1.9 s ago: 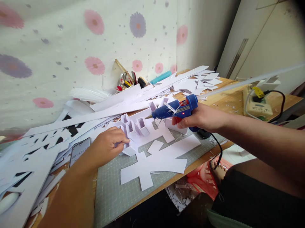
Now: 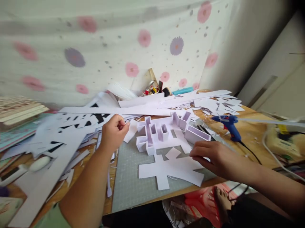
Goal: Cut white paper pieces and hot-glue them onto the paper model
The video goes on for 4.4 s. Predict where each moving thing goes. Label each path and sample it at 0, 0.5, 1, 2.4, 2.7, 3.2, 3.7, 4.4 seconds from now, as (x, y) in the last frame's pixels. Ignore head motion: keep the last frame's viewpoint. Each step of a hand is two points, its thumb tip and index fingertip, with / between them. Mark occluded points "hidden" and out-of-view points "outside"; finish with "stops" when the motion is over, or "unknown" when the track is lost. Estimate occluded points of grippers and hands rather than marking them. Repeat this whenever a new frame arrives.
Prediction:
long white paper strip: (49, 177) (66, 143) (143, 133) (192, 199) (192, 203) outside outside outside
left hand: (129, 122)/(124, 126) (79, 143)/(69, 145) (131, 137)/(136, 115) (156, 169)/(158, 169) (152, 160)/(156, 160) (146, 148)/(148, 143) (158, 149)/(159, 144) (157, 148)/(165, 149)
right hand: (194, 156)/(190, 160) (197, 151)/(195, 153) (193, 134)/(187, 119) (207, 208)/(187, 180) outside/(165, 175) outside/(183, 185) (193, 214)/(183, 177) (184, 204)/(178, 177)

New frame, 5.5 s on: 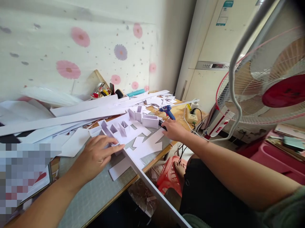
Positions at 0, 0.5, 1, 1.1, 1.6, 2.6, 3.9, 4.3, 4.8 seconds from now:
long white paper strip: (156, 191) (159, 190) (164, 189) (164, 189) (162, 187) (166, 193) (165, 188) (163, 190) (145, 168)
black utility knife: (163, 125) (164, 111) (157, 123) (154, 125) (144, 130) (102, 151) (95, 150) (123, 132) (133, 144)
left hand: (106, 149)/(124, 147) (107, 149)/(124, 148) (108, 148)/(126, 148) (108, 148)/(126, 148) (109, 149)/(124, 149) (106, 151)/(116, 151) (106, 149)/(121, 149) (117, 151)/(122, 151) (109, 149)/(110, 155)
right hand: (163, 131)/(161, 128) (167, 115)/(160, 107) (157, 120)/(160, 113) (152, 122)/(156, 116) (137, 133)/(142, 129) (113, 153)/(102, 157) (110, 150)/(94, 157) (127, 142)/(127, 142) (134, 154)/(139, 153)

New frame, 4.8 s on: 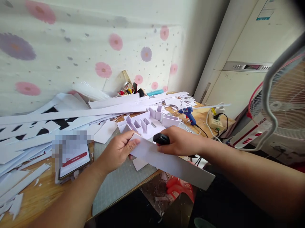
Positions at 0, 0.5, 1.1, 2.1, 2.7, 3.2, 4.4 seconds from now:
long white paper strip: (172, 163) (166, 144) (163, 135) (164, 140) (181, 111) (178, 114) (154, 122)
black utility knife: (161, 139) (169, 129) (176, 125) (177, 130) (195, 111) (195, 113) (162, 122)
small white paper rectangle: hidden hidden hidden (108, 131) (158, 155) (159, 160) (114, 121)
left hand: (140, 139)/(138, 145) (134, 129)/(132, 135) (124, 125)/(125, 136) (111, 119)/(109, 134) (158, 155)/(163, 156) (156, 156)/(164, 165) (114, 114)/(113, 116)
right hand: (160, 148)/(165, 148) (163, 140)/(165, 140) (168, 132)/(170, 134) (167, 139)/(175, 140) (180, 114)/(187, 118) (182, 116)/(187, 118) (152, 117)/(151, 115)

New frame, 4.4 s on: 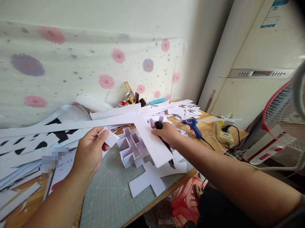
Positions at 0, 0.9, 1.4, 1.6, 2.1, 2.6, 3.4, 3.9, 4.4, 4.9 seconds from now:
blue hot glue gun: (192, 125) (192, 125) (192, 125) (192, 125) (190, 124) (174, 141) (172, 149) (171, 153) (177, 152) (177, 155)
long white paper strip: (152, 141) (137, 154) stops
black utility knife: (163, 138) (180, 117) (144, 134) (141, 136) stops
small white paper rectangle: (110, 137) (123, 143) (124, 142) (124, 141) (128, 141) (128, 142) (131, 146) (130, 144) (132, 141) (134, 139)
left hand: (110, 130)/(110, 131) (122, 136)/(120, 137) (123, 135)/(120, 136) (122, 137)/(120, 138) (125, 138)/(123, 140) (125, 139)/(121, 141) (127, 142)/(122, 145) (127, 142)/(122, 144) (126, 141)/(121, 142) (131, 146)/(125, 149)
right hand: (152, 131)/(151, 129) (174, 122)/(172, 118) (145, 147)/(142, 128) (190, 118)/(192, 125) (192, 129)/(192, 129) (165, 158)/(163, 152) (166, 164)/(169, 158) (168, 170)/(172, 161) (172, 168)/(169, 157) (170, 168)/(172, 165)

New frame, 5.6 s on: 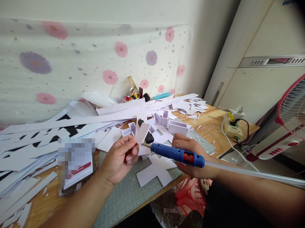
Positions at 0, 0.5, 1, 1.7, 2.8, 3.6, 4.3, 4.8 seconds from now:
blue hot glue gun: (177, 155) (183, 147) (189, 142) (217, 124) (220, 126) (213, 127) (214, 127) (213, 129)
small white paper rectangle: (142, 133) (143, 135) (145, 137) (163, 156) (158, 156) (152, 155) stops
left hand: (139, 140)/(131, 148) (139, 141)/(131, 148) (140, 141)/(133, 149) (163, 148)/(162, 152) (157, 147)/(157, 152) (149, 147)/(152, 156) (150, 147)/(152, 157) (147, 155)/(150, 155)
right hand: (179, 162)/(179, 161) (178, 155)/(185, 154) (184, 150)/(192, 151) (205, 136)/(204, 132) (208, 139)/(208, 135) (199, 139)/(200, 135) stops

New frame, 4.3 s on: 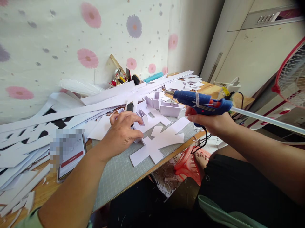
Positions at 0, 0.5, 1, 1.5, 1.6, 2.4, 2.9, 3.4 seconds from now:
blue hot glue gun: (201, 103) (201, 105) (194, 106) (199, 106) stops
left hand: (138, 132)/(141, 140) (134, 139)/(138, 139) (139, 139)/(140, 137) (139, 138)/(138, 141) (139, 138)/(140, 140) (140, 137)/(138, 142) stops
right hand: (187, 117)/(188, 115) (186, 118)/(187, 115) (180, 118)/(181, 115) (183, 120)/(185, 116) stops

